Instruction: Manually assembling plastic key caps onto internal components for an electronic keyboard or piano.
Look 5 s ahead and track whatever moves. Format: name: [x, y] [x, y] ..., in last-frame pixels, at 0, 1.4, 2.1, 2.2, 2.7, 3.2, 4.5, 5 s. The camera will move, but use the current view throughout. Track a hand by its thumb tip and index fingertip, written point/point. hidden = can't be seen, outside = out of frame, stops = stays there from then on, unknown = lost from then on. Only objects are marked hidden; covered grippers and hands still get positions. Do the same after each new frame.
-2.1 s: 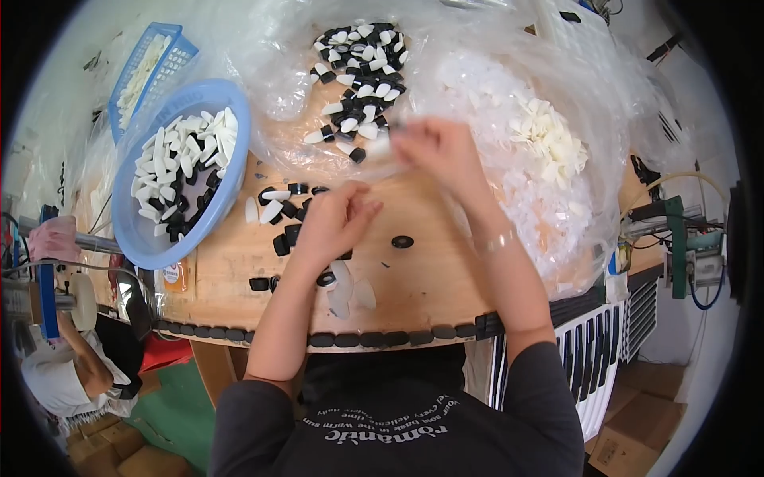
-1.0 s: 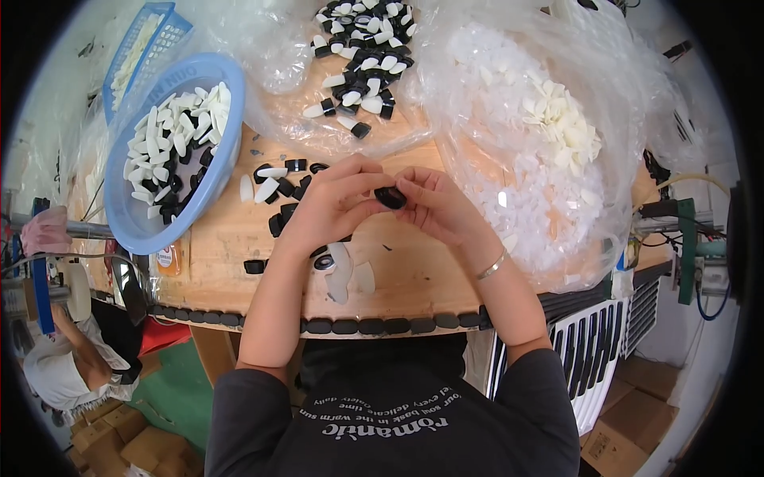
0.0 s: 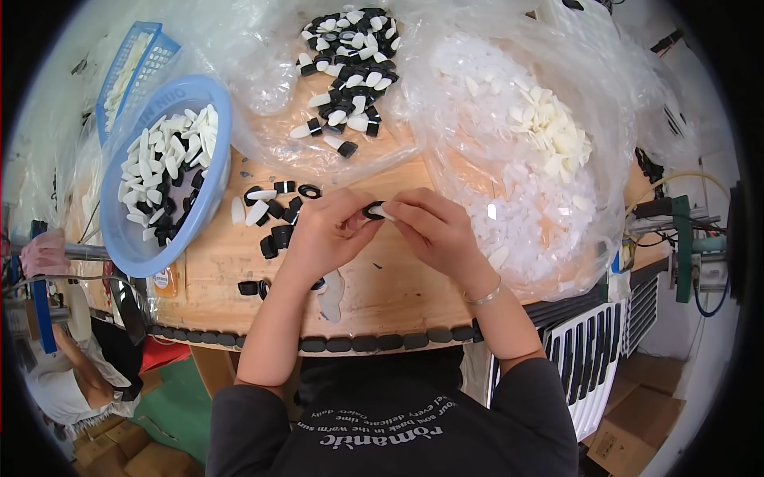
black oval cap: [374, 211] [389, 197] [390, 205] [394, 201] [381, 212] [391, 203] [373, 212] [379, 210]
flat white insert: [381, 212] [394, 199] [380, 208] [382, 207] [383, 206] [384, 204] hidden hidden
left hand: [374, 224]/[373, 202] [371, 204]/[373, 196] [374, 212]/[375, 209] [376, 216]/[379, 212] [360, 216]/[366, 207] [380, 216]/[379, 190] [386, 225]/[373, 189] [388, 218]/[372, 191]
right hand: [396, 217]/[389, 206] [394, 210]/[422, 182] [391, 220]/[403, 209] [393, 218]/[405, 207] [390, 226]/[395, 217] [392, 222]/[395, 211] [512, 177]/[511, 171] [490, 172]/[495, 168]

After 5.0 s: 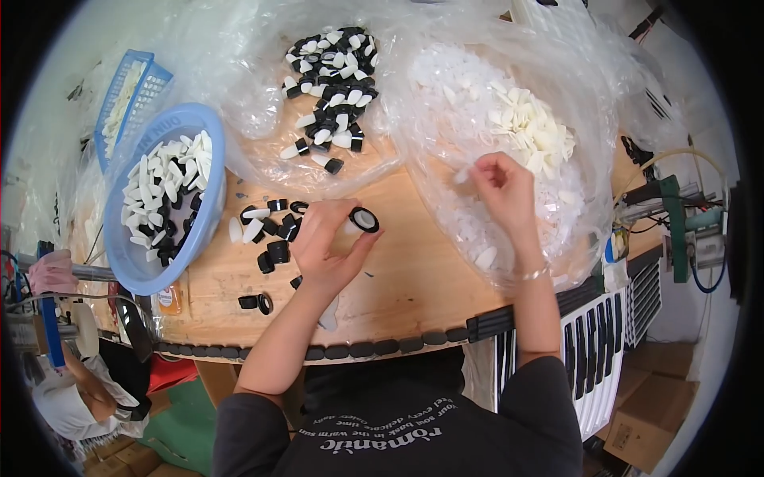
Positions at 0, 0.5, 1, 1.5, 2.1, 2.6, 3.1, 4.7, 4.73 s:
translucent plastic insert: [463, 174] [381, 222] [376, 225] [361, 222] [373, 220] [369, 222] stops
left hand: [375, 227]/[357, 202] [377, 232]/[361, 210] [369, 231]/[357, 208] [365, 231]/[351, 202] [375, 235]/[368, 200] [375, 234]/[368, 202] [373, 234]/[365, 202] [340, 222]/[353, 215] [340, 224]/[355, 216]
right hand: [472, 175]/[476, 171] [388, 226]/[399, 221] [383, 230]/[392, 228] [381, 235]/[377, 219] [377, 226]/[370, 208] [374, 224]/[367, 211] [374, 229]/[367, 209] [381, 231]/[366, 217] [380, 232]/[365, 217]

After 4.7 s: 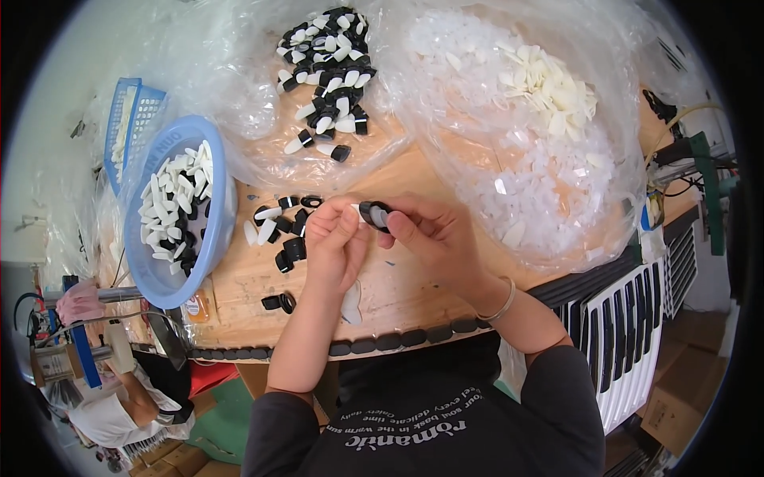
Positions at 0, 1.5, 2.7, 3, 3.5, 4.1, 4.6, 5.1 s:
black oval cap: [376, 215] [387, 212] [359, 203] [369, 205] [393, 217] [382, 191] [391, 199] [399, 187]
flat white insert: [357, 210] hidden hidden hidden hidden hidden [373, 200] [378, 194]
translucent plastic insert: [378, 217] hidden [356, 202] [366, 205] hidden hidden hidden hidden
translucent plastic insert: hidden hidden hidden [404, 158] hidden hidden [392, 199] hidden
left hand: [346, 217]/[362, 206] [391, 218]/[383, 188] [362, 211]/[345, 183] [375, 216]/[356, 186] [399, 228]/[391, 196] [391, 205]/[380, 174] [378, 210]/[377, 189] [362, 201]/[365, 199]
right hand: [388, 222]/[371, 207] [383, 212]/[379, 200] [444, 96]/[450, 97] [409, 150]/[409, 149] [393, 211]/[384, 206] [390, 185]/[379, 175] [392, 213]/[391, 186] [396, 202]/[399, 180]

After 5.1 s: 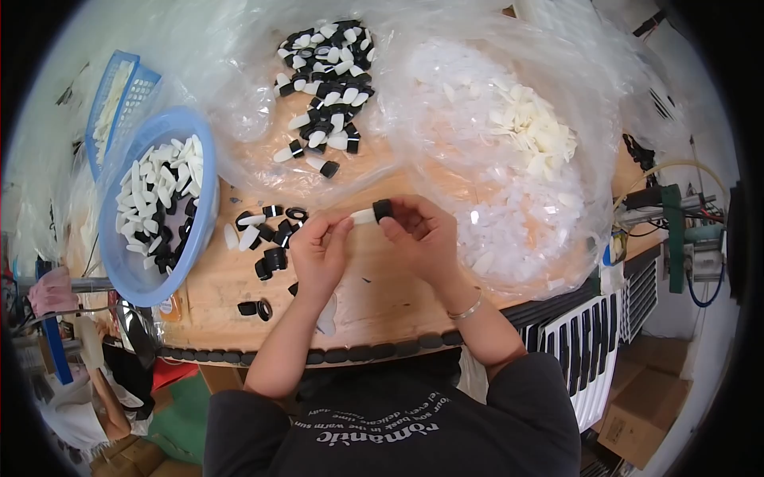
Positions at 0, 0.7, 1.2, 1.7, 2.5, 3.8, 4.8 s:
black oval cap: hidden hidden hidden [315, 277] [314, 252] [358, 229] [357, 240]
flat white insert: hidden hidden hidden hidden [323, 293] [382, 226] [364, 238]
left hand: [345, 220]/[348, 218] [339, 213]/[341, 205] [340, 211]/[344, 204] [270, 202]/[274, 189] [321, 252]/[315, 237] [355, 241]/[346, 225] [349, 239]/[356, 232]
right hand: [379, 225]/[385, 205] [389, 228]/[387, 209] [386, 229]/[384, 206] [353, 112]/[362, 88] [322, 298]/[327, 277] [369, 239]/[358, 221] [357, 251]/[373, 231]

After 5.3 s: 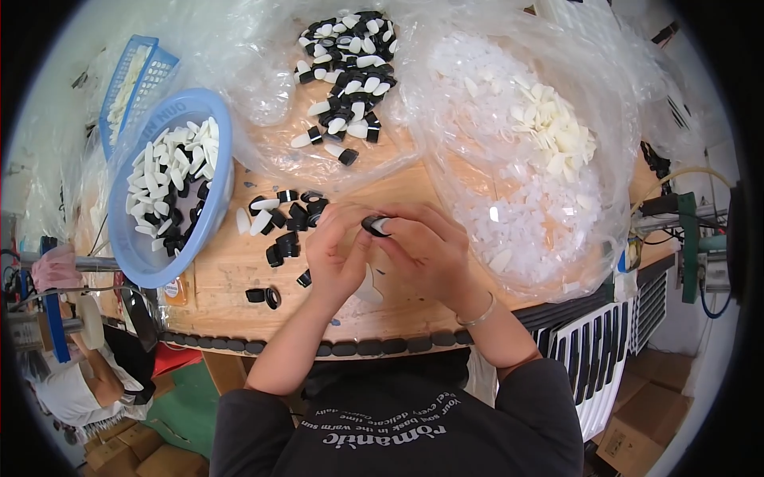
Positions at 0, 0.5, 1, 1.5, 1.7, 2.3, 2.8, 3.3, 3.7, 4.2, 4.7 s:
black oval cap: [376, 225] [379, 229] [382, 228] [381, 217] [383, 222] [359, 222] [363, 223] [376, 227] [373, 228] [385, 236] [385, 226]
translucent plastic insert: hidden hidden hidden hidden hidden hidden hidden [390, 219] [376, 225] hidden hidden
left hand: [368, 229]/[371, 216] [371, 233]/[372, 220] [371, 238]/[372, 224] [371, 229]/[368, 202] [372, 228]/[373, 201] [372, 232]/[352, 200] [381, 239]/[361, 203] [386, 233]/[366, 210] [380, 235]/[364, 210] [394, 245]/[381, 215] [381, 234]/[376, 208]
right hand: [379, 238]/[387, 228] [381, 238]/[385, 230] [384, 239]/[386, 230] [378, 232]/[380, 218] [376, 237]/[379, 221] [503, 181]/[497, 169] [507, 172]/[501, 164] [401, 225]/[408, 217] [382, 241]/[383, 225] [383, 236]/[374, 223] [386, 223]/[378, 218]

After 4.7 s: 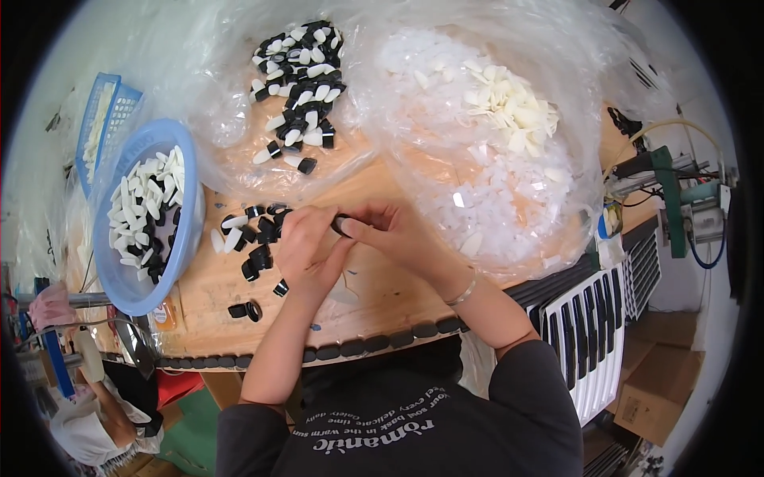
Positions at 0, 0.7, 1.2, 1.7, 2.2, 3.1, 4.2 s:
black oval cap: [343, 225] [329, 214] [339, 223] [346, 221] [359, 215] [380, 205] [347, 195]
translucent plastic insert: hidden hidden [345, 220] [352, 219] hidden hidden [352, 194]
left hand: [345, 235]/[334, 210] [339, 232]/[321, 199] [347, 234]/[330, 207] [351, 232]/[335, 205] [375, 235]/[368, 215] [386, 218]/[377, 192] [339, 211]/[328, 176]
right hand: [348, 223]/[340, 220] [422, 125]/[416, 116] [349, 222]/[351, 216] [356, 217]/[355, 210] [379, 210]/[367, 197] [382, 192]/[369, 179] [344, 204]/[344, 179]

